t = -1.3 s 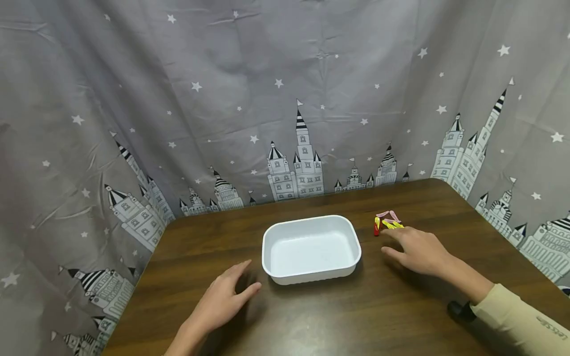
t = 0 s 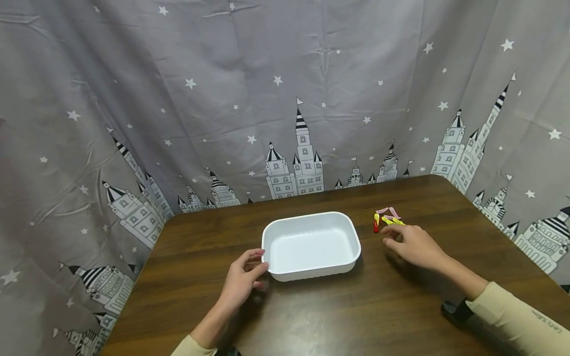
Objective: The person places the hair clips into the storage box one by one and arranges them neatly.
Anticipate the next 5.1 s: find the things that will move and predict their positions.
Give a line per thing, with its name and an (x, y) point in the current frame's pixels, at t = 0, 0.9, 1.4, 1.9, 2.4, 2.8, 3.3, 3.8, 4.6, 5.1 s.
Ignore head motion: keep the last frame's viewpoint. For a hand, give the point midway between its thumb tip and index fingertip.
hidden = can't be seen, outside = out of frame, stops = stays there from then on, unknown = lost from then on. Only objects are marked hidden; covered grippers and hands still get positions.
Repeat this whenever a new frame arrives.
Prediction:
right hand: (371, 237) (381, 224) (388, 216) (390, 211) (393, 213) (395, 215) (392, 218) (390, 222) stops

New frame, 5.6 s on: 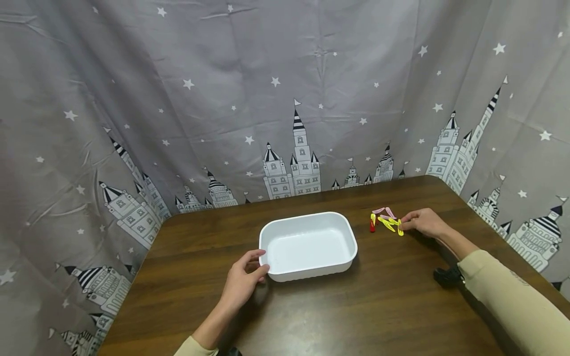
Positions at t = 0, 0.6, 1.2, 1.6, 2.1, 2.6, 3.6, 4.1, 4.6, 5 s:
yellow hair clip: (400, 228) (400, 228) (401, 227) (401, 224) (389, 213) (372, 206) (345, 201) (329, 201) (315, 204) (309, 205)
right hand: (388, 226) (387, 225) (389, 224) (388, 222) (378, 214) (360, 204) (333, 199) (317, 200) (303, 202) (298, 204)

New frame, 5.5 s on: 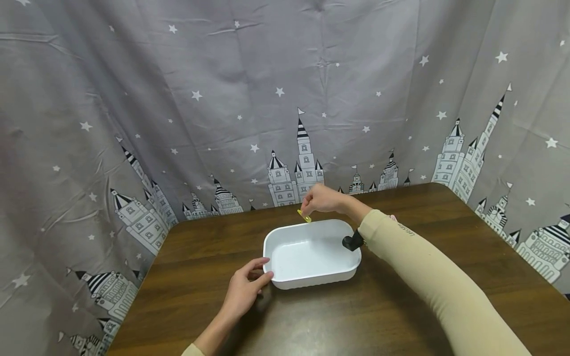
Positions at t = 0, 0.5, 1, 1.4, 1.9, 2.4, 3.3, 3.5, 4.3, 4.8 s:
yellow hair clip: (305, 216) (295, 224) (292, 233) (290, 237) (289, 240) (285, 251) stops
right hand: (293, 215) (283, 224) (279, 232) (278, 236) (276, 240) (274, 239) (289, 221) (295, 217) (330, 210) (356, 210)

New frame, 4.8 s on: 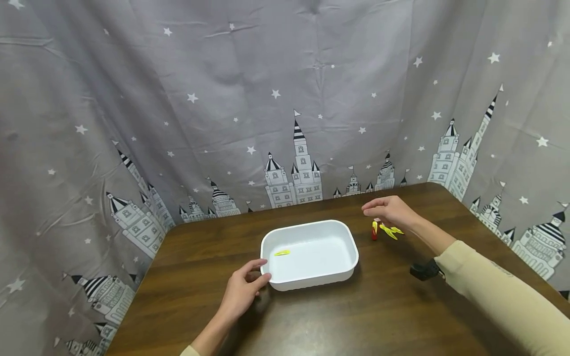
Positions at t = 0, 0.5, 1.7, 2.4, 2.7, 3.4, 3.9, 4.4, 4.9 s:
right hand: (353, 211) (373, 215) (394, 227) (391, 231) stops

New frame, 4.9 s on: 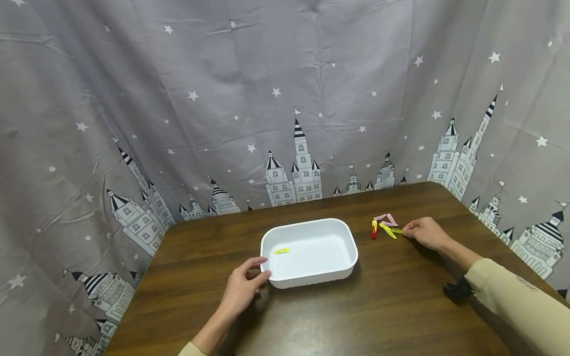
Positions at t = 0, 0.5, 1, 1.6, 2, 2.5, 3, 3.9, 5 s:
yellow hair clip: (397, 230) (396, 229) (396, 226) (386, 216) (379, 209) (368, 203) (353, 199) (323, 202) (300, 220)
right hand: (391, 233) (391, 232) (392, 229) (383, 220) (374, 212) (362, 204) (348, 200) (319, 202) (295, 220)

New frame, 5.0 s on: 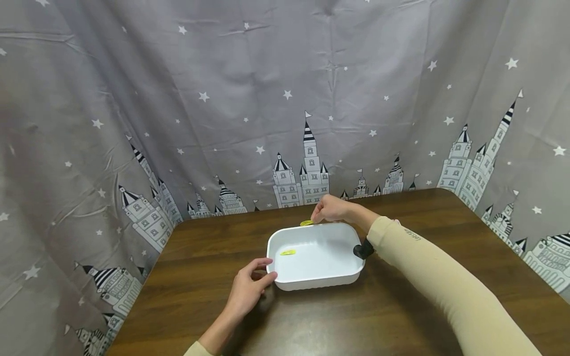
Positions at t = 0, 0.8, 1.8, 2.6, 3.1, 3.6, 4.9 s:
yellow hair clip: (307, 222) (304, 250) stops
right hand: (302, 222) (298, 226) (319, 215) (346, 213) (361, 215) (376, 220) (393, 232)

